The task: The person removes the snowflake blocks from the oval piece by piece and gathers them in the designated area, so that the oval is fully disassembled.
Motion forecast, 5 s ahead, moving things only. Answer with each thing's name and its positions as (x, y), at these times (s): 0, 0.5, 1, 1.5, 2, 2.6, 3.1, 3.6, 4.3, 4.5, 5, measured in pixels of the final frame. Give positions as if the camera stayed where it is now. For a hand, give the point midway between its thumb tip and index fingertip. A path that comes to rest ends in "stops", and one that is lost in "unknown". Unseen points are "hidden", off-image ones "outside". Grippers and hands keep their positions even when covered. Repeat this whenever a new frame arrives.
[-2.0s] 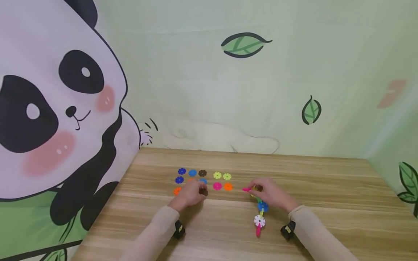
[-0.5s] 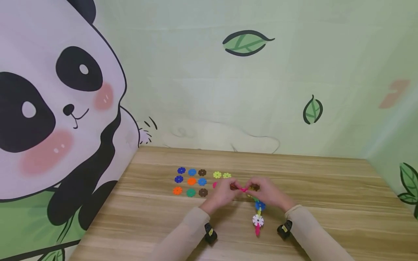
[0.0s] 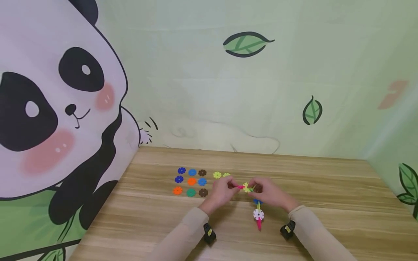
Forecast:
pink snowflake block: (240, 187) (240, 188) (240, 188) (238, 188) (222, 182) (218, 190) (220, 196) (219, 196) hidden hidden hidden
pink snowflake block: (259, 224) (262, 225) (264, 223) (264, 222) (266, 223) (267, 223) (267, 223) (267, 222) stops
left hand: (235, 184) (236, 186) (238, 185) (237, 184) (223, 179) (218, 188) (219, 195) (218, 193) (227, 186) (232, 185) (239, 184)

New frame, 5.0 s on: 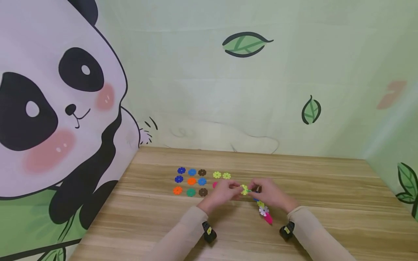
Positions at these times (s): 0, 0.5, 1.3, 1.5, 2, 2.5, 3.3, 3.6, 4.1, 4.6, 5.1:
yellow snowflake block: (244, 189) (241, 190) (240, 192) (239, 192) (229, 186) (220, 184) (231, 196) (230, 196) (230, 195) hidden hidden
blue snowflake block: (256, 199) (255, 192) (254, 191) (254, 191) (257, 191) (258, 190) (258, 190) (258, 189) stops
pink snowflake block: (268, 219) (269, 215) (269, 212) (269, 212) (272, 211) (273, 212) (273, 211) stops
left hand: (238, 184) (237, 186) (237, 186) (236, 186) (227, 180) (220, 180) (228, 193) (227, 193) (227, 192) (233, 187) (239, 190)

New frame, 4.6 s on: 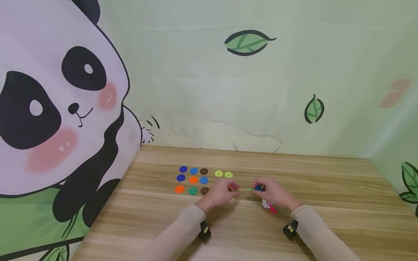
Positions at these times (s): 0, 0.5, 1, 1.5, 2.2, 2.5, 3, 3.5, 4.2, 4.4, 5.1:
green snowflake block: (250, 189) (249, 191) (249, 191) (246, 187) (244, 188) (241, 187) (238, 186) (226, 180) (204, 199) (201, 201) (197, 202)
blue snowflake block: (258, 188) (257, 189) (256, 190) (251, 189) (249, 188) (249, 187) (251, 186) (252, 186) stops
pink snowflake block: (273, 210) (273, 208) (273, 210) (271, 205) (268, 203) (267, 203) (268, 203) (269, 202) hidden hidden (271, 203)
left hand: (235, 186) (241, 189) (242, 188) (238, 185) (242, 185) (240, 184) (237, 183) (226, 178) (205, 195) (202, 198) (198, 198)

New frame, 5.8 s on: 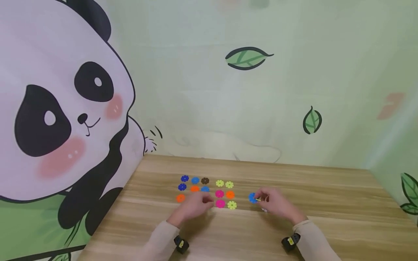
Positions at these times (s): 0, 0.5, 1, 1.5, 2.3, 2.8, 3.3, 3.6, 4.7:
blue snowflake block: (253, 198) (251, 200) (247, 201) (247, 202) (245, 204) (246, 204) (243, 203) (235, 199) (213, 209)
yellow snowflake block: (259, 199) (257, 202) (253, 203) (253, 204) (251, 204) (251, 204) (250, 204) (254, 202) (257, 202)
left hand: (212, 198) (235, 191) (238, 192) (240, 194) (242, 197) (241, 196) (239, 196) (233, 193) (212, 206)

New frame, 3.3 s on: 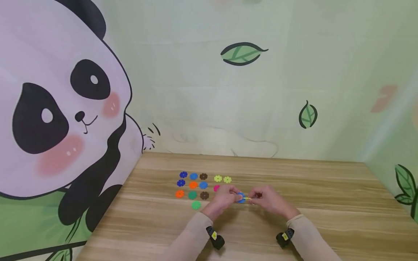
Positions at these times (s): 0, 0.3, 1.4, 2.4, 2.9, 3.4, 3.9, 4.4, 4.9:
blue snowflake block: (241, 198) (233, 194) (211, 204) (211, 206) stops
left hand: (237, 191) (231, 188) (211, 201) (210, 202) (217, 194) (233, 191) (239, 192) (240, 194) (236, 190)

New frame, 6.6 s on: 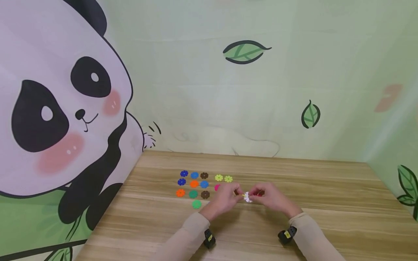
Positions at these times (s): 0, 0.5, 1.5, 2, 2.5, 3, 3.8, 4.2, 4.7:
yellow snowflake block: (242, 196) (232, 192) (227, 208) stops
left hand: (238, 192) (229, 188) (225, 204) (224, 205) (226, 202) (233, 192) (241, 192) (238, 190) (240, 187)

